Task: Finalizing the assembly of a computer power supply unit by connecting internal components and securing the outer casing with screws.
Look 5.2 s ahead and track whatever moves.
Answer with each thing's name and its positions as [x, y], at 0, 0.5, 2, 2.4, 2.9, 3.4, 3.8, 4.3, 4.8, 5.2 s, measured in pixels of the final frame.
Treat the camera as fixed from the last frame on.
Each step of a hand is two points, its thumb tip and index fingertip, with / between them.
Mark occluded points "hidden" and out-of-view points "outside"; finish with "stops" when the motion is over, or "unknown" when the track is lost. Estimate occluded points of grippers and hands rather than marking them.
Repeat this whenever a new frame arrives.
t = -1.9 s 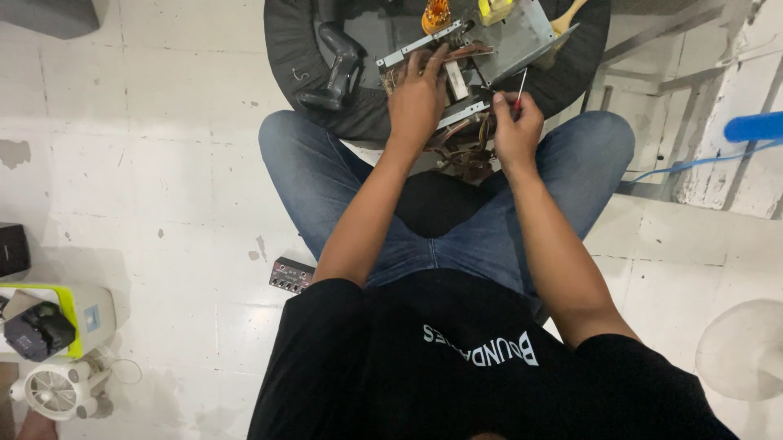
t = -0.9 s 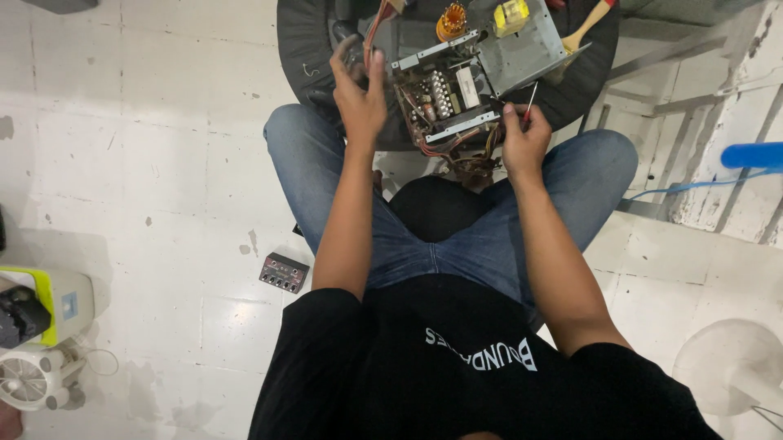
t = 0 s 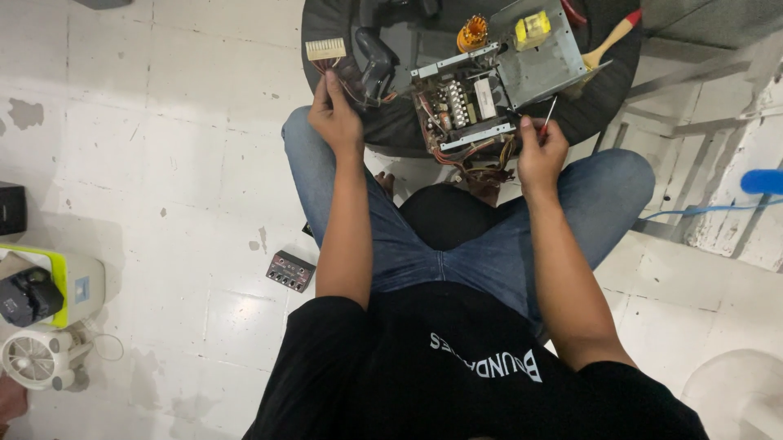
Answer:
small screwdriver with red and dark purple handle: [544, 127] [545, 129] [550, 126] [553, 128] [553, 131] [553, 132] [551, 131] [546, 130] [528, 147] [539, 165]
white multi-pin connector with colored wires: [325, 51] [350, 54] [468, 65] [442, 94] [424, 90] [421, 104] [418, 115] [397, 107] hidden hidden
left hand: [329, 76]/[341, 67] [346, 82]/[334, 62] [448, 101]/[435, 71] [447, 127]/[434, 85] [432, 115]/[419, 88] [440, 125]/[418, 79] [432, 124]/[408, 92] [400, 108]/[399, 89] [426, 97]/[428, 82] [496, 92]/[479, 86]
right hand: [527, 120]/[524, 127] [528, 119]/[526, 128] [530, 119]/[530, 124] [541, 121]/[539, 126] [536, 125]/[534, 130] [536, 125]/[533, 129] [534, 125]/[532, 127] [529, 126]/[529, 126] [516, 141]/[519, 142] [524, 161]/[527, 163]

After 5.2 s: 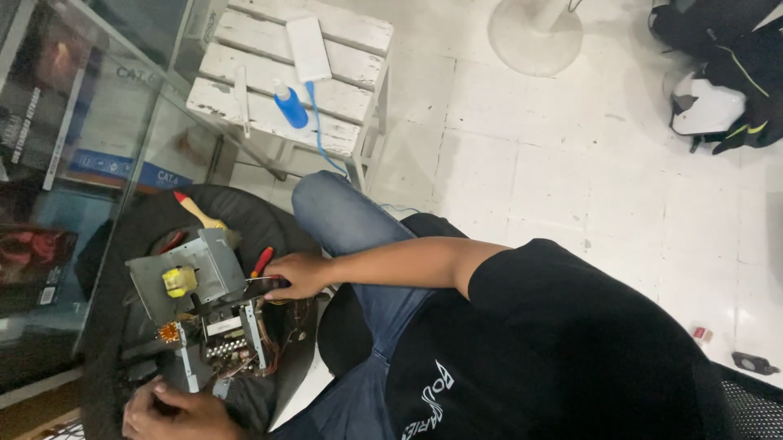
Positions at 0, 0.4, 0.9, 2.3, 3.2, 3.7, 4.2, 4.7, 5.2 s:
small screwdriver with red and dark purple handle: [274, 279] [272, 271] [271, 271] [254, 293] [242, 305] [217, 303] [251, 268] [441, 209] [372, 197]
white multi-pin connector with colored wires: hidden hidden [165, 368] [234, 335] [233, 342] [204, 321] [211, 309] [217, 298] [217, 298]
left hand: [158, 383]/[159, 388] [172, 353]/[149, 356] [174, 354]/[162, 362] [252, 341]/[225, 331] [257, 334]/[227, 331] [219, 323]/[185, 314] [253, 293]/[207, 281] [434, 192]/[425, 174] [339, 177]/[330, 169]
right hand: [266, 298]/[275, 286] [264, 292]/[265, 278] [265, 293]/[262, 274] [244, 309]/[248, 298] [237, 324]/[241, 309] [209, 320]/[233, 312] [242, 287]/[250, 282] [436, 217]/[440, 200] [367, 202]/[362, 191]

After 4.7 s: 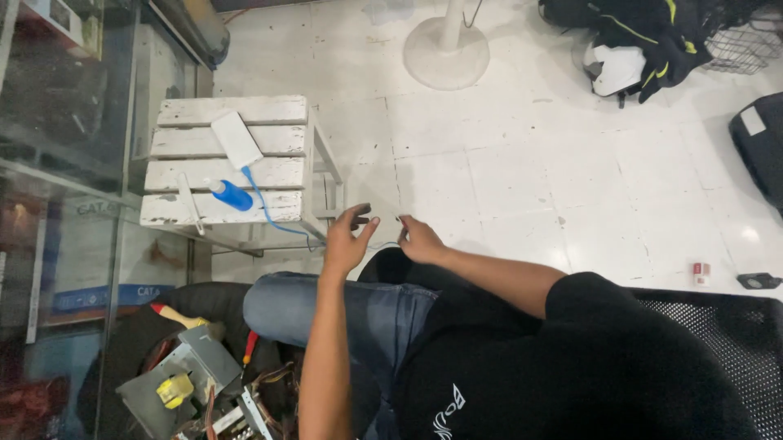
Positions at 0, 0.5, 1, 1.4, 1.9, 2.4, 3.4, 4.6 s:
small screwdriver with red and dark purple handle: [403, 227] [324, 243] [285, 280] [307, 277] [275, 341] [271, 360] [229, 422] [244, 385]
white multi-pin connector with colored wires: [212, 395] [212, 395] [212, 395] [212, 395] [201, 394] [226, 406] outside [200, 400]
left hand: [379, 219]/[367, 205] [285, 236]/[276, 231] [253, 288]/[241, 283] [289, 301]/[282, 305] [225, 421]/outside [230, 432]/[224, 428] outside [269, 426]/outside
right hand: [400, 236]/[399, 219] [321, 249]/[314, 240] [298, 278]/[286, 269] [304, 272]/[306, 267] [284, 340]/[285, 329] [279, 354]/[268, 348] outside/[220, 435] [254, 403]/[243, 404]

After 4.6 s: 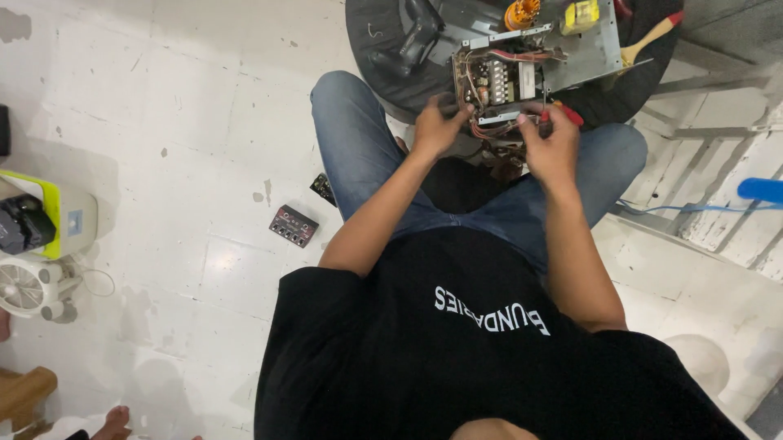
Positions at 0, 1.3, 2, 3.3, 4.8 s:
small screwdriver with red and dark purple handle: [544, 116] [557, 124] [574, 126] [544, 68] [585, 100]
left hand: [471, 105]/[441, 95] [470, 128]/[453, 120] [481, 123]/[476, 131] [483, 125]/[480, 108] [490, 119]/[470, 92]
right hand: [518, 117]/[524, 106] [538, 127]/[542, 117] [552, 126]/[556, 121] [513, 81]/[543, 76] [568, 86]/[562, 90]

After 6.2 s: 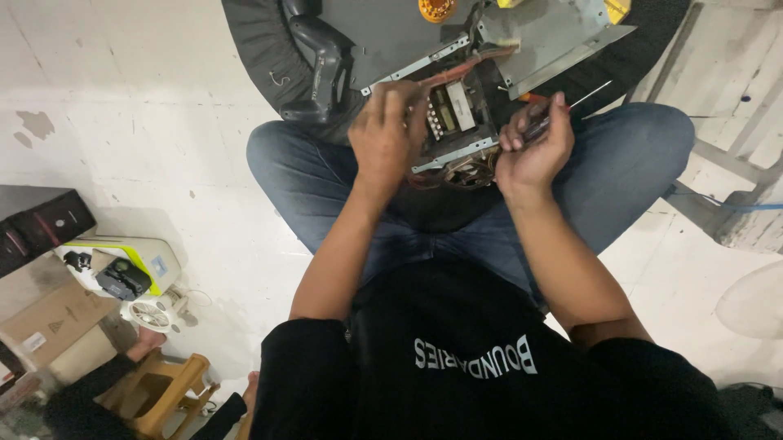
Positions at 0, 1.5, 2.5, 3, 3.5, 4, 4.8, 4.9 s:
small screwdriver with red and dark purple handle: [559, 111] [524, 110] [440, 201] [350, 200] [430, 229] [429, 246] [409, 223] [410, 211]
left hand: [424, 94]/[400, 107] [444, 139]/[437, 99] [433, 201]/[432, 191] [323, 193]/[341, 187] [405, 238]/[410, 221] [416, 251]/[420, 237] [405, 220]/[396, 197] [403, 206]/[397, 183]
right hand: [559, 98]/[533, 118] [525, 123]/[526, 85] [448, 201]/[447, 195] [444, 212]/[440, 212] [423, 231]/[423, 219] [421, 253]/[423, 239] [414, 228]/[418, 220] [410, 217]/[412, 210]

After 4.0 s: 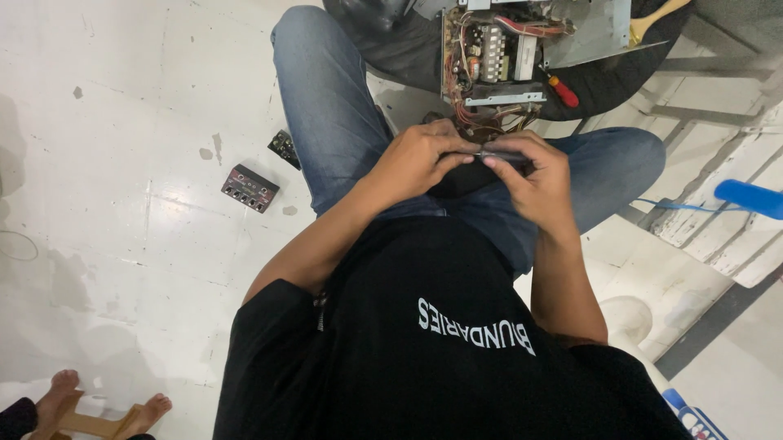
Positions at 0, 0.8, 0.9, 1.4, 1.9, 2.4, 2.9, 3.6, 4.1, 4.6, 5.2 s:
small screwdriver with red and dark purple handle: [492, 154] [447, 146] [456, 131] [478, 36] [474, 14] [472, 14] [476, 12] [478, 12] [474, 8] hidden hidden
left hand: [475, 158]/[480, 146] [448, 139]/[438, 118] [454, 121]/[442, 104] [439, 37]/[438, 30] [454, 47]/[446, 25] [455, 45]/[446, 21] [456, 44]/[449, 15] [454, 43]/[438, 16] [452, 41]/[437, 13] [467, 29]/outside [460, 26]/outside
right hand: [482, 159]/[489, 145] [452, 151]/[459, 143] [455, 137]/[463, 128] [477, 39]/[486, 31] [467, 17]/[481, 9] [466, 18]/[485, 3] [467, 18]/[484, 0] [468, 20]/[484, 8] [456, 10]/[486, 3] [469, 6]/outside [470, 10]/outside

